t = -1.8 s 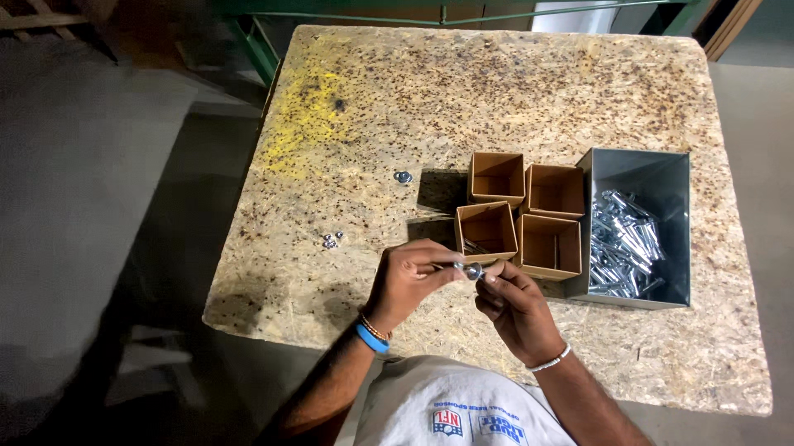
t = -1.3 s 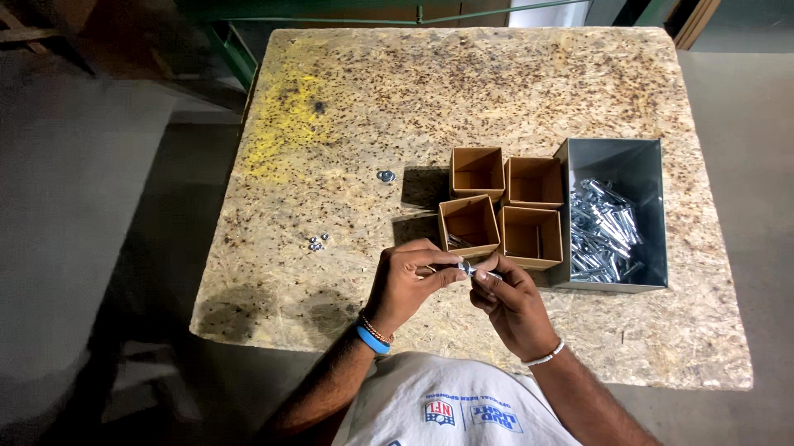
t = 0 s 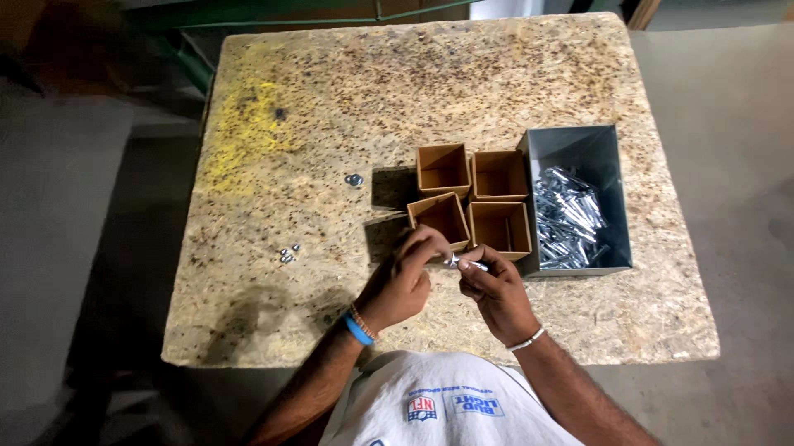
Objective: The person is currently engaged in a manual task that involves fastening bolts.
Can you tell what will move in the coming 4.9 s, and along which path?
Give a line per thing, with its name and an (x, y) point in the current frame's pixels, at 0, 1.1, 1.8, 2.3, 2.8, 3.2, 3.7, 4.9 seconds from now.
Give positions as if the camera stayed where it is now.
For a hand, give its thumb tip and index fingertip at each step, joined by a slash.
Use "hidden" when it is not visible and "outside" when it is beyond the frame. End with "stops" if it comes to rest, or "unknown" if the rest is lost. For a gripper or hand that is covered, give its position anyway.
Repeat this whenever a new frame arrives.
steel anchor bolt: (470, 263) (592, 215) hidden hidden hidden hidden hidden hidden
steel anchor bolt: hidden hidden hidden (494, 236) (560, 239) (532, 246) (480, 232) (429, 246)
metal sleeve: hidden hidden hidden hidden hidden hidden (411, 231) (429, 246)
left hand: (432, 261)/(450, 259) (443, 277)/(443, 259) (420, 270)/(418, 262) (421, 257)/(419, 244) (435, 232)/(436, 237) (437, 232)/(436, 230) (404, 227)/(416, 222) (369, 186)/(366, 191)
right hand: (459, 264)/(459, 264) (585, 211)/(589, 204) (489, 236)/(486, 236) (489, 230)/(489, 230) (558, 223)/(551, 221) (530, 237)/(526, 236) (479, 231)/(479, 222) (432, 239)/(434, 242)

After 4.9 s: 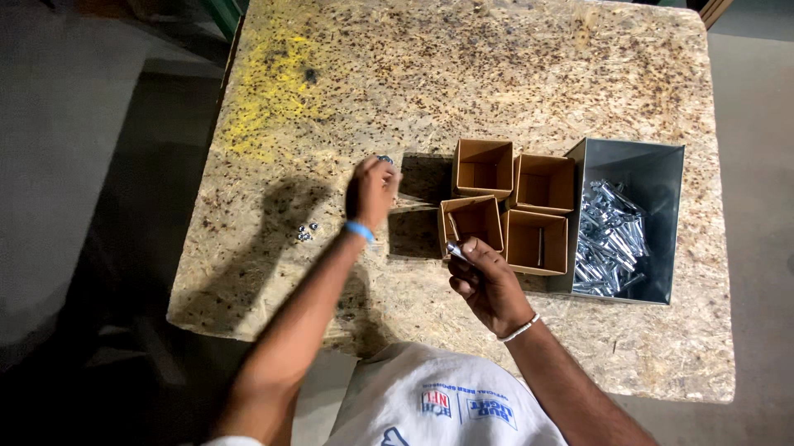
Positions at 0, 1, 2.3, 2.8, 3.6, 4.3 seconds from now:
steel anchor bolt: (460, 254) (472, 259) (472, 274) (474, 278) stops
metal sleeve: (460, 254) (473, 260) (473, 275) (477, 278) stops
flat metal washer: (385, 161) (444, 220) (464, 267) (463, 275) stops
small hex nut: hidden hidden (364, 226) (459, 278) stops
left hand: (399, 174)/(395, 178) (442, 230)/(443, 226) (370, 231)/(367, 226) (457, 283)/(460, 266) (460, 290)/(461, 271) (453, 280)/(459, 260)
right hand: (465, 248)/(465, 251) (473, 252)/(475, 256) (476, 270)/(479, 274) (474, 277)/(478, 278) stops

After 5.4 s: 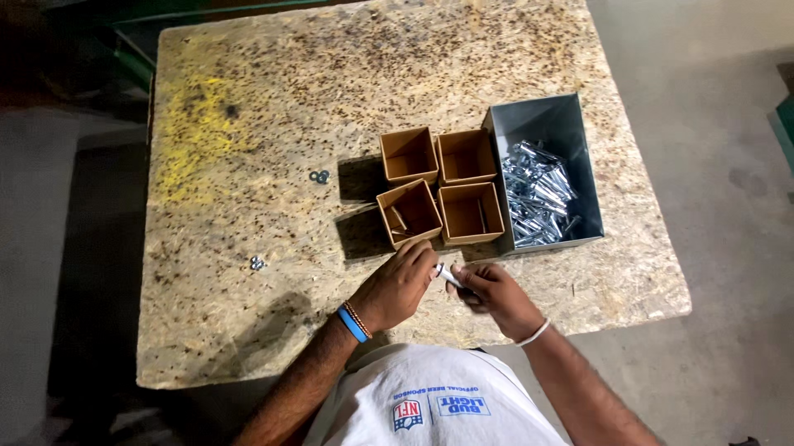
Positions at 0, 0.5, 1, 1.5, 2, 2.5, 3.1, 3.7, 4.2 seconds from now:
steel anchor bolt: (452, 279) (553, 218) hidden hidden hidden hidden hidden hidden hidden
steel anchor bolt: hidden hidden hidden hidden hidden hidden (510, 220) (477, 217) (406, 224)
metal sleeve: hidden hidden hidden hidden hidden hidden hidden (411, 194) (362, 212)
left hand: (435, 268)/(433, 273) (444, 262)/(446, 242) (421, 258)/(424, 241) (400, 257)/(402, 249) (390, 259)/(392, 254) (393, 257)/(395, 252) (412, 212)/(411, 220) (414, 200)/(414, 183) (365, 214)/(355, 196)
right hand: (452, 267)/(459, 292) (540, 222)/(542, 210) (542, 206)/(549, 184) (477, 221)/(477, 221) (466, 207)/(469, 211) (469, 205)/(473, 210) (515, 224)/(503, 227) (485, 226)/(465, 218) (414, 228)/(406, 224)

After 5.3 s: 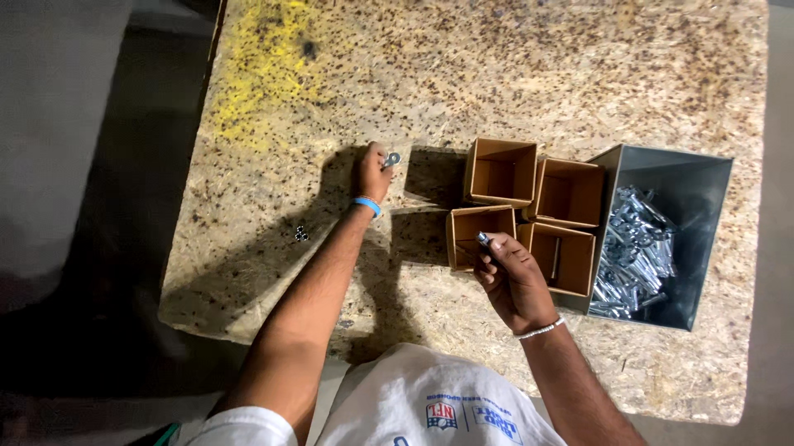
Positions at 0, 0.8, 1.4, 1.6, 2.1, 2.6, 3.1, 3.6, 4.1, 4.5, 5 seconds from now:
steel anchor bolt: (488, 243) (503, 264) (476, 274) (466, 278) (483, 294) (478, 304) (476, 311) (480, 312) (481, 323) stops
metal sleeve: (488, 243) (503, 264) (495, 278) (493, 283) (485, 297) (481, 305) (479, 311) (482, 312) (481, 323) stops
flat metal washer: (392, 159) (395, 160) (468, 279) (459, 290) (477, 287) (470, 298) (462, 307) (459, 306) (454, 317) stops
small hex nut: hidden hidden hidden hidden (297, 226) (365, 249) (459, 324) (453, 313) (447, 313) (455, 331) (455, 332)
left hand: (389, 168)/(384, 160) (399, 168)/(403, 163) (459, 282)/(469, 273) (459, 304)/(466, 297) (296, 238)/(293, 230) (368, 254)/(369, 242) (454, 329)/(458, 313) (452, 318)/(449, 300) (452, 320)/(448, 305) (459, 347)/(458, 320) (451, 333)/(462, 321)
right hand: (493, 245)/(482, 239) (509, 265)/(499, 260) (480, 274)/(472, 273) (471, 280)/(465, 281) (489, 291)/(480, 292) (484, 305)/(479, 305) (475, 312)/(468, 306) (472, 312)/(468, 304) (470, 327)/(470, 317) (471, 320)/(467, 314) (470, 320)/(465, 315)

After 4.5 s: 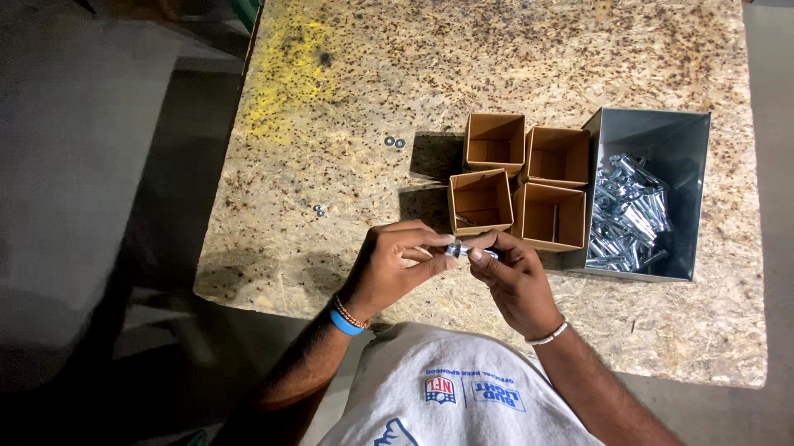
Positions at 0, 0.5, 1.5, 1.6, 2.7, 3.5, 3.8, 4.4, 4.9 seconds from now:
steel anchor bolt: (555, 222) (555, 222) (555, 222) (555, 222) hidden hidden (542, 216) (613, 228) (600, 243)
left hand: (455, 261)/(455, 240) (448, 249)/(457, 236) (446, 236)/(441, 241) (455, 244)/(450, 256) (459, 258)/(455, 257) (451, 261)/(448, 265) (434, 240)/(433, 242) (479, 212)/(478, 218) (477, 217)/(484, 209)
right hand: (469, 250)/(466, 248) (469, 251)/(464, 249) (468, 251)/(471, 240) (467, 254)/(470, 244) (551, 235)/(553, 223) (535, 212)/(534, 220) (542, 214)/(541, 210) (613, 232)/(607, 220) (605, 246)/(606, 233)

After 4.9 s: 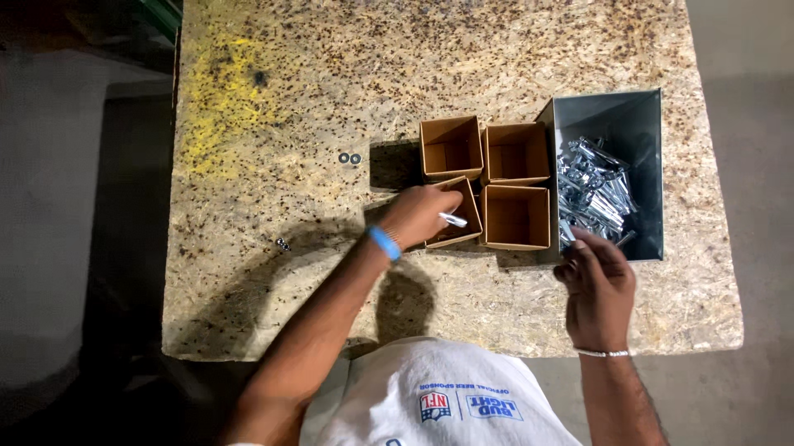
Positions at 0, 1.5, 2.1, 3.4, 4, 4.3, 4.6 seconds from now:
steel anchor bolt: (569, 238) (451, 261) (453, 246) (456, 291) (471, 308) (482, 307) (482, 310)
metal sleeve: (453, 219) (461, 262) (460, 245) (466, 276) (476, 288) (485, 287) (484, 289)
flat metal washer: (344, 157) (348, 158) (421, 208) (458, 265) (460, 279) stops
small hex nut: hidden hidden hidden (279, 222) (449, 293) stops
left hand: (445, 226)/(450, 217) (345, 158)/(344, 151) (420, 207)/(420, 207) (283, 228)/(280, 230) (446, 298)/(451, 278) (454, 296)/(454, 277) (457, 299)/(454, 277)
right hand: (574, 246)/(574, 231) (461, 256)/(461, 260) (460, 237)/(450, 232) (468, 267)/(471, 277) (467, 281)/(472, 281) (476, 284)/(480, 284) (475, 286)/(480, 287)

